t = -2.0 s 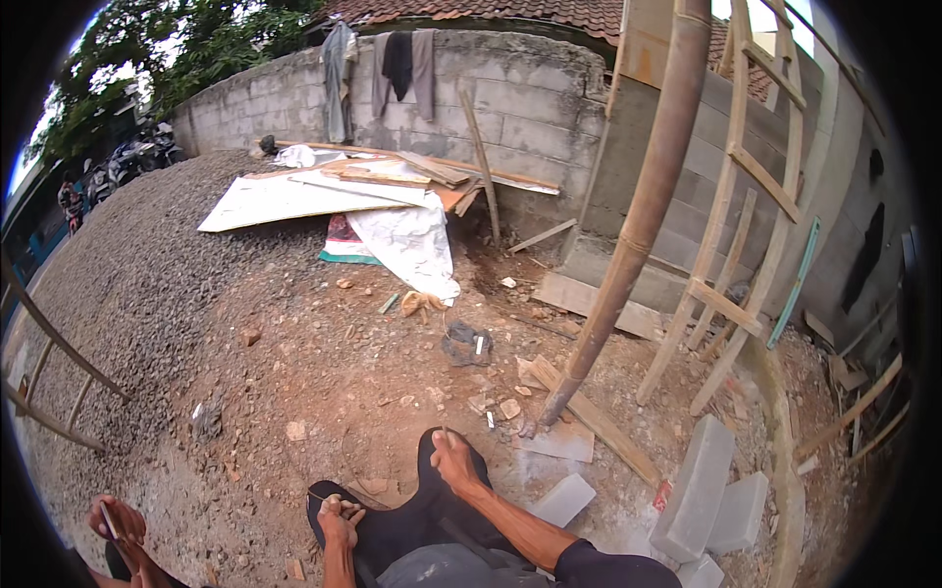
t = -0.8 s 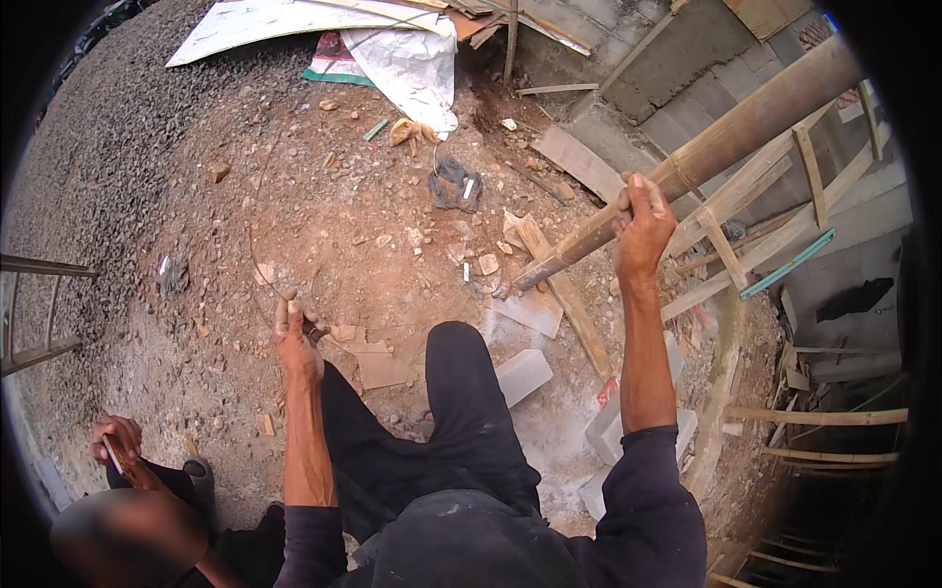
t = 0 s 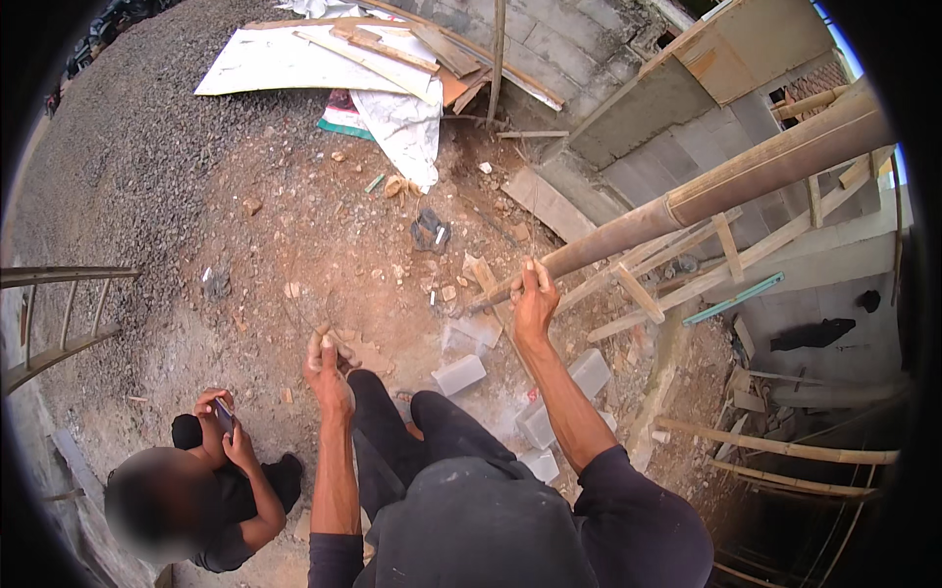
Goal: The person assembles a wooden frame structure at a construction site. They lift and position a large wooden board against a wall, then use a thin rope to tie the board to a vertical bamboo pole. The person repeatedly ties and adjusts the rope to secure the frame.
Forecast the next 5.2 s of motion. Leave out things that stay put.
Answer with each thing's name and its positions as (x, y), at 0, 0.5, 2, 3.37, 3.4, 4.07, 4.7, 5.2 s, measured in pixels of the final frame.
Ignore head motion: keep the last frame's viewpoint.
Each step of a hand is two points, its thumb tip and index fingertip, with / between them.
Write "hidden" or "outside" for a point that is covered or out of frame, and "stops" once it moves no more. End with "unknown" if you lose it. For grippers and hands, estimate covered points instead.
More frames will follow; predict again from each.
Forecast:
long thin tie wire: (299, 312) (320, 259) (737, 103) (803, 107) (808, 107) (819, 100) (796, 94) hidden
left hand: (327, 339)/(328, 326) (287, 271)/(289, 266) (621, 90)/(620, 95) (699, 11)/(702, 16) (699, 12)/(702, 18) (704, 21)/(705, 26) stops
right hand: (531, 263)/(519, 266) (492, 176)/(488, 170) (744, 105)/(742, 106) (815, 109)/(819, 114) (817, 110)/(820, 115) (817, 100)/(817, 99) (794, 88)/(792, 87) (779, 79)/(777, 79)

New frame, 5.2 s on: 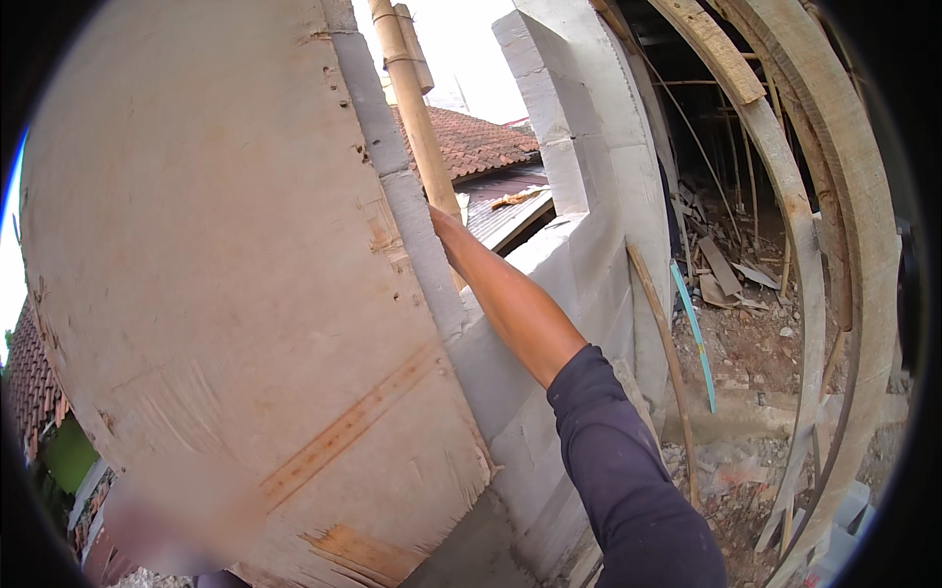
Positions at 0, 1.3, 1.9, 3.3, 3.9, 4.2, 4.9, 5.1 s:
long thin tie wire: hidden (470, 187) (470, 296) (404, 348) (474, 355) (430, 359) (196, 470) (203, 456)
left hand: (213, 411)/(226, 417) (215, 389)/(213, 399) (126, 481)/(140, 479) (164, 519)/(168, 504) (163, 524)/(168, 515) (171, 531)/(179, 524) (128, 511)/(131, 516) (151, 473)/(147, 473)
right hand: (377, 213)/(373, 217) (494, 180)/(504, 187) (530, 280)/(528, 291) (391, 343)/(386, 346) (468, 361)/(480, 372) (488, 355)/(508, 368) (450, 307)/(446, 333) (452, 302)/(448, 330)

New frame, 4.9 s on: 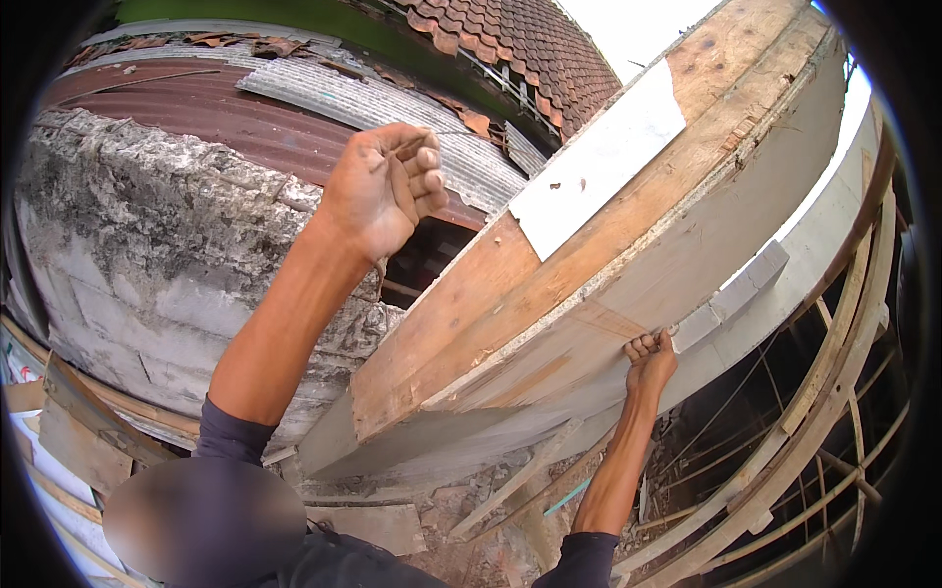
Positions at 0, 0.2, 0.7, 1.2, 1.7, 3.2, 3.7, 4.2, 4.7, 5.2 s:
long thin tie wire: (478, 191) (464, 179) (522, 173) (580, 233) (596, 307) hidden hidden hidden hidden hidden
left hand: (418, 132)/(422, 142) (396, 117)/(401, 114) (520, 159)/(527, 168) (642, 284)/(635, 301) (626, 276)/(617, 288) unknown
right hand: (667, 331)/(655, 335) (668, 330)/(655, 335) (666, 332)/(653, 334) (658, 322)/(650, 329) (664, 316)/(651, 320) (632, 357)/(624, 355) unknown

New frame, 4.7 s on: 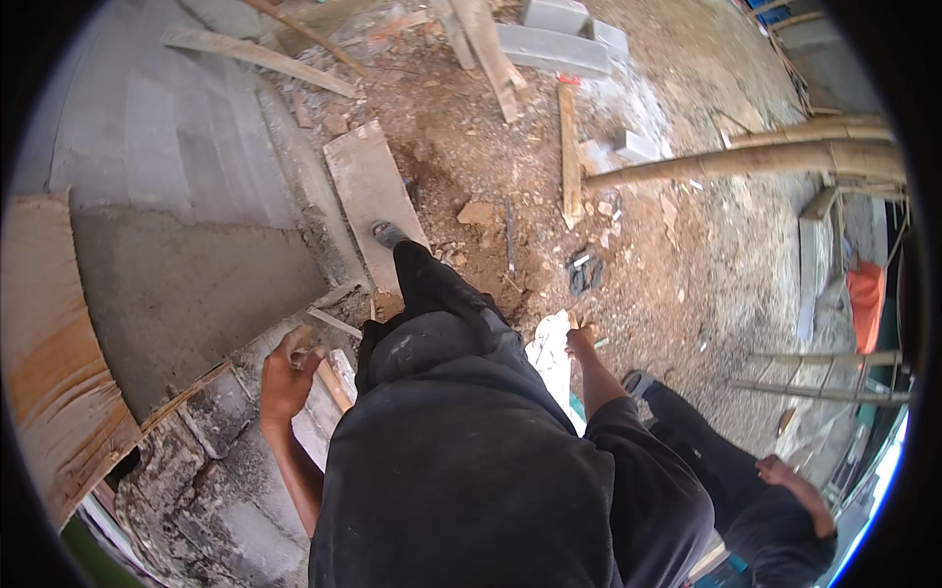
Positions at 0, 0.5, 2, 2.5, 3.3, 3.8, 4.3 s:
short thin tie wire: hidden hidden (671, 290) (700, 287) (524, 305) (477, 271) (540, 248)
left hand: (319, 347)/(310, 331) outside/(667, 558) (515, 288)/(504, 290) (519, 285)/(512, 285) (607, 208)/(603, 216) (481, 53)/(508, 64) (338, 249)/(336, 250)
right hand: (568, 331)/(568, 334) (541, 318)/(542, 320) (674, 299)/(673, 302) (693, 300)/(693, 304) (528, 321)/(527, 317) (488, 274)/(490, 266) (571, 270)/(570, 270)

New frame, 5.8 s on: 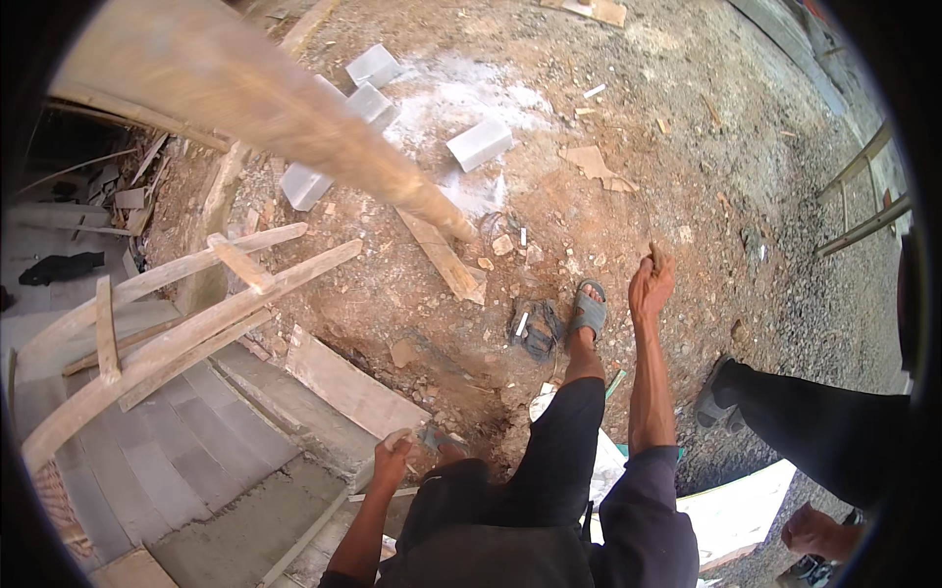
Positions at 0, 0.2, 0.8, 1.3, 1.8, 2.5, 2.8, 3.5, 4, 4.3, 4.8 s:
long thin tie wire: hidden hidden hidden hidden (114, 562) (94, 540) (85, 530) hidden hidden hidden hidden
short thin tie wire: (651, 250) (547, 363) (240, 521) (185, 556) (126, 519) (124, 522) (106, 521) (63, 470) (92, 527) (89, 526) (84, 534)
left hand: (409, 439)/(411, 431) (399, 441)/(408, 417) (213, 524)/(221, 518) (194, 559)/(195, 551) (129, 565)/(117, 558) (104, 543)/(104, 541) (91, 533)/(88, 527) (81, 531)/(78, 528) unknown
right hand: (646, 259)/(647, 249) (560, 377)/(559, 366) (283, 538)/(256, 510) (168, 553)/(166, 544) (113, 511)/(114, 509) (101, 522)/(104, 519) (89, 522)/(93, 521) unknown

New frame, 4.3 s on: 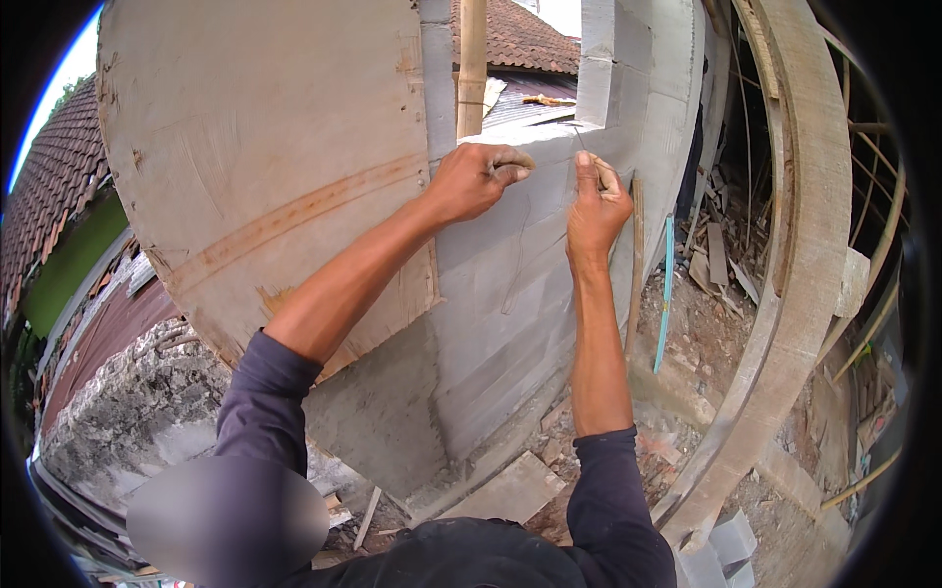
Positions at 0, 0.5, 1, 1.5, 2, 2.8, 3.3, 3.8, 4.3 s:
long thin tie wire: (527, 165) (516, 160) (537, 144) (532, 159) (524, 148) (516, 139) (513, 137) (512, 137) (516, 146)
short thin tie wire: (527, 228) (539, 233) (556, 229) (540, 241) (558, 212) (516, 247) (527, 230) (525, 208) (529, 233)
left hand: (526, 175)/(528, 167) (509, 166)/(513, 155) (520, 156)/(530, 144) (516, 174)/(522, 166) (511, 160)/(513, 150) (515, 148)/(512, 146) (510, 137)/(512, 149) (516, 137)/(507, 137) (519, 161)/(517, 137)
right hand: (583, 157)/(577, 159) (551, 186)/(549, 184) (564, 128)/(566, 119) (573, 137)/(564, 136) (578, 117)/(565, 117) (525, 145)/(523, 138) (519, 145)/(516, 138) (520, 146)/(522, 147) (530, 153)/(529, 148)

